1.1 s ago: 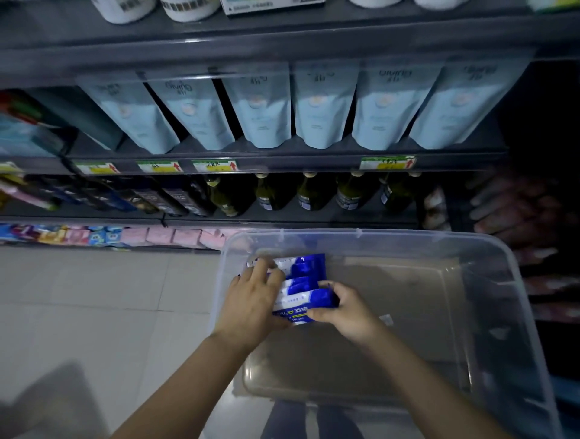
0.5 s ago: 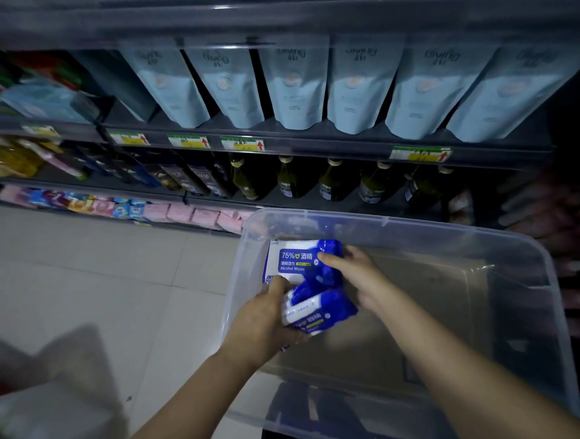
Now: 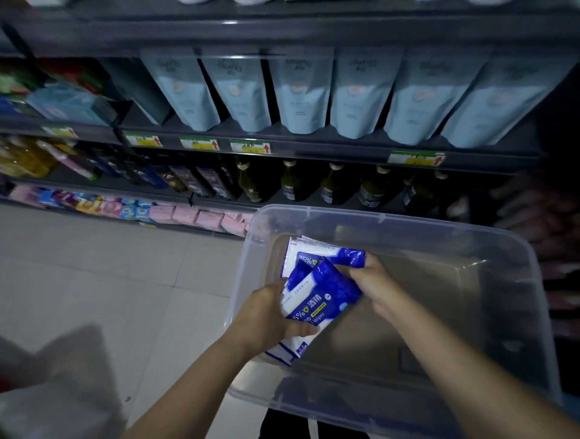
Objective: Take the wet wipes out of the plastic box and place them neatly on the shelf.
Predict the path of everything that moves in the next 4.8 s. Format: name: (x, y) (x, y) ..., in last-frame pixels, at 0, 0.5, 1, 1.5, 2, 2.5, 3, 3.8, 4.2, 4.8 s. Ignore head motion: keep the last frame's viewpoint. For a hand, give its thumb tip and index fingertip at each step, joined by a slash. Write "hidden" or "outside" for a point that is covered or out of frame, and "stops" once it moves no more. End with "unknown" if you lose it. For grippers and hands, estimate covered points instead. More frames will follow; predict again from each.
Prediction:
bunch of blue and white alcohol wipe packs: (311, 304) (358, 275) outside hidden hidden hidden hidden hidden hidden hidden
bunch of blue and white alcohol wipe packs: (322, 258) (473, 330) outside hidden hidden hidden hidden hidden hidden hidden
left hand: (316, 329)/(300, 292) (360, 308)/(346, 262) outside unknown
right hand: (332, 270)/(330, 259) (482, 338)/(487, 318) outside unknown

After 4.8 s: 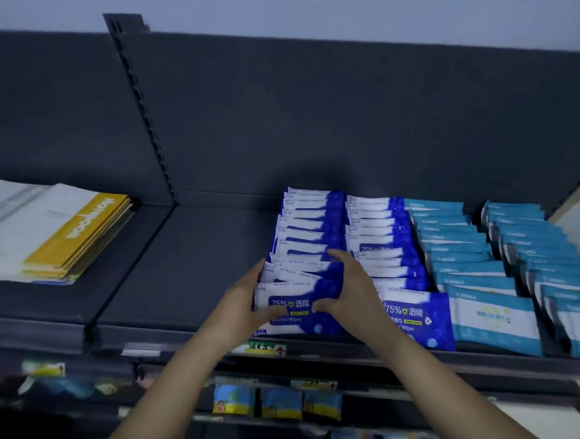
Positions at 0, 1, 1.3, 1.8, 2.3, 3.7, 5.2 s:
bunch of blue and white alcohol wipe packs: (410, 319) (410, 319) (399, 310) (398, 314) (384, 311) (395, 317) (395, 312)
bunch of blue and white alcohol wipe packs: (298, 304) (303, 299) (308, 303) (307, 293) (305, 298) stops
left hand: (285, 308)/(284, 268) (291, 305)/(282, 256) (318, 310)/(316, 266) (351, 297)/(343, 255) (374, 306)/(363, 257) (396, 314)/(369, 253) (317, 272)/(283, 241)
right hand: (309, 301)/(325, 244) (319, 307)/(324, 251) (375, 311)/(378, 262) (396, 304)/(412, 253) (388, 317)/(403, 260) (384, 255)/(391, 230) (366, 311)/(358, 259)

